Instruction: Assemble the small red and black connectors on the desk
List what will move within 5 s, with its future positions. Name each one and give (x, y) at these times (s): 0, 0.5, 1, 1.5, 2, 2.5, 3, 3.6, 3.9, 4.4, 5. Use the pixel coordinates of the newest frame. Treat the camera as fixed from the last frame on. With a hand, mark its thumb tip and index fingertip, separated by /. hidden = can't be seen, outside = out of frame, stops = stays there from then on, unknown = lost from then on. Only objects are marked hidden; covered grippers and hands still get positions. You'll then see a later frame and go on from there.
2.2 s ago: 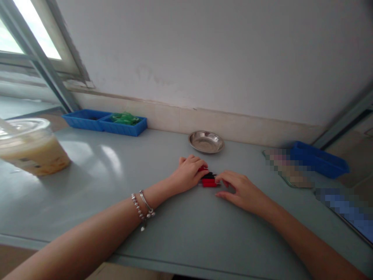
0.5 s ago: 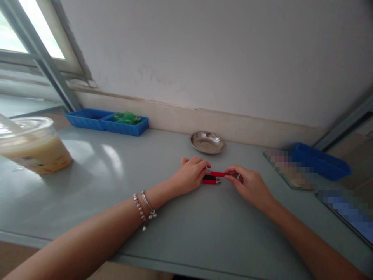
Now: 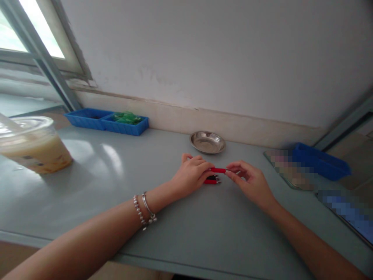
red pen-like connector: (218, 170) (219, 170) (219, 169) (222, 169) (201, 150) (201, 163) (202, 167) stops
red pen-like connector: (210, 182) (210, 182) (210, 182) (210, 182) (210, 182) (210, 182) (210, 182) (210, 182) (209, 183) (209, 186) (216, 178)
left hand: (214, 172)/(214, 172) (213, 170)/(212, 172) (212, 169)/(212, 167) (213, 167)/(213, 172) (197, 152)/(195, 155) (194, 161)/(199, 163) (199, 162)/(199, 167) (199, 164)/(200, 167) (199, 165)/(200, 168) (201, 165)/(200, 169) (217, 180)/(214, 175)
right hand: (226, 173)/(226, 170) (226, 174)/(226, 172) (229, 172)/(227, 174) (231, 171)/(228, 170) (229, 159)/(229, 160) (234, 174)/(232, 177) (226, 175)/(221, 172) (214, 186)/(211, 182) (215, 184)/(211, 180) (214, 182)/(212, 184) (222, 175)/(220, 176)

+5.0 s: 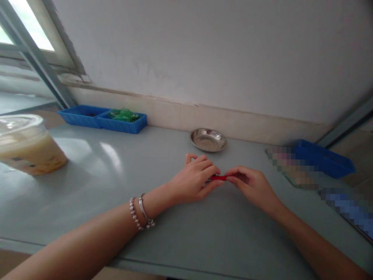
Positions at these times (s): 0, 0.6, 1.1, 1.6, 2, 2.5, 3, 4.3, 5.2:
red pen-like connector: (219, 178) (221, 175) (221, 173) (221, 173) (220, 173) (222, 172) (201, 157) (203, 167) (203, 167)
left hand: (222, 184)/(218, 178) (221, 178)/(218, 176) (219, 175)/(216, 175) (219, 175)/(217, 175) (218, 174)/(216, 173) (215, 166)/(220, 169) (201, 158)/(200, 158) (203, 160)/(200, 167) (203, 159)/(201, 164)
right hand: (227, 177)/(225, 178) (230, 169)/(231, 185) (227, 177)/(229, 178) (227, 177)/(228, 177) (227, 177)/(229, 178) (234, 179)/(234, 179) (232, 179)/(228, 179) (223, 184)/(217, 178) (220, 187)/(217, 181)

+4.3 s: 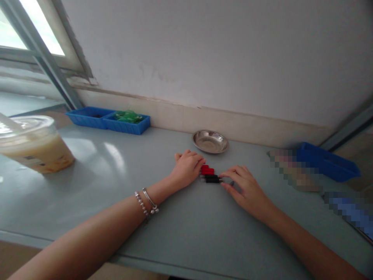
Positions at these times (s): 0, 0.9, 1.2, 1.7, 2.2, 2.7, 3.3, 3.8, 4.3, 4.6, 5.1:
black pen-like connector: (213, 180) (212, 181) (213, 181) (213, 185) (220, 171) (221, 171) (219, 170) (219, 170) (220, 169) (220, 169) (210, 158)
left hand: (204, 160)/(202, 167) (205, 159)/(203, 164) (203, 159)/(203, 155) (210, 165)/(211, 161) (219, 175)/(218, 172) (220, 175)/(216, 171) (218, 174)/(216, 171) (217, 171)/(216, 169) (217, 173)/(215, 167) (218, 173)/(214, 169) (207, 161)/(203, 162)
right hand: (224, 184)/(218, 177) (221, 186)/(218, 181) (222, 185)/(220, 182) (222, 186)/(220, 186) (228, 174)/(226, 175) (230, 175)/(230, 176) (228, 175)/(228, 177) (228, 174)/(227, 178) (229, 175)/(229, 172) (230, 174)/(229, 175) (233, 173)/(230, 174)

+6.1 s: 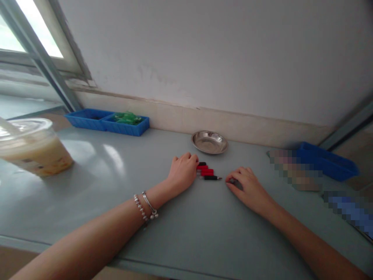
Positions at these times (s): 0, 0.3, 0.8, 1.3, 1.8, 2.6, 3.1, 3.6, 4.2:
black pen-like connector: (211, 178) (211, 178) (209, 181) (211, 185) (212, 185) (213, 186) (218, 174) stops
left hand: (197, 162)/(197, 163) (194, 164)/(198, 163) (194, 169)/(200, 166) (197, 166)/(202, 166) (200, 163)/(200, 167) (211, 165)/(205, 170) (219, 178)/(218, 169) (214, 173)/(213, 171) (217, 174)/(212, 173)
right hand: (229, 183)/(226, 184) (225, 182)/(221, 174) (221, 188)/(214, 184) (219, 186)/(217, 182) (219, 186)/(219, 185) (221, 186)/(220, 187) (227, 177)/(226, 177) (228, 174)/(226, 180) (230, 172)/(229, 181)

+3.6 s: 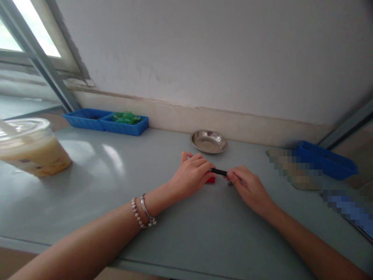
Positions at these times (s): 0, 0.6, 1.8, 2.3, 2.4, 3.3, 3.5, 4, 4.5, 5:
black pen-like connector: (219, 172) (220, 173) (219, 171) (203, 161) (201, 159) (202, 168) (204, 168) (204, 168) hidden hidden
left hand: (214, 174)/(213, 172) (217, 175)/(212, 174) (217, 174)/(212, 173) (202, 162)/(198, 162) (200, 162)/(197, 162) (200, 164)/(201, 166) (204, 162)/(200, 164) (205, 163)/(207, 163) (210, 168)/(204, 170) (212, 169)/(206, 173)
right hand: (228, 174)/(226, 181) (230, 173)/(229, 181) (229, 175)/(228, 175) (232, 178)/(229, 178) (231, 180)/(226, 180) (225, 186)/(223, 188) (225, 186)/(223, 188) (222, 186)/(219, 178) (216, 195)/(209, 188) (219, 190)/(213, 183)

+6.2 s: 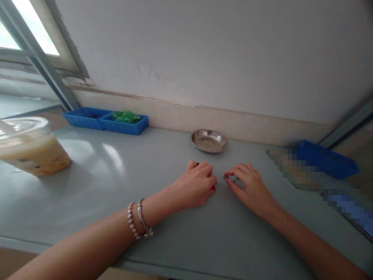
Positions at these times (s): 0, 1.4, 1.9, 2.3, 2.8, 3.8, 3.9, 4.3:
red pen-like connector: (213, 188) (219, 181) (221, 181) (222, 182) (221, 180) (220, 181) (220, 182) (213, 188)
left hand: (214, 189)/(211, 188) (224, 184)/(215, 183) (223, 182)/(216, 183) (223, 183)/(217, 183) (223, 180)/(218, 180) (223, 181)/(216, 182) (223, 184)/(215, 183) (217, 179)/(209, 177)
right hand: (227, 180)/(224, 179) (223, 182)/(223, 182) (224, 182)/(222, 184) (224, 182)/(225, 192) (225, 181)/(224, 185) (225, 182)/(224, 184) (225, 183)/(223, 185) (222, 190)/(221, 190)

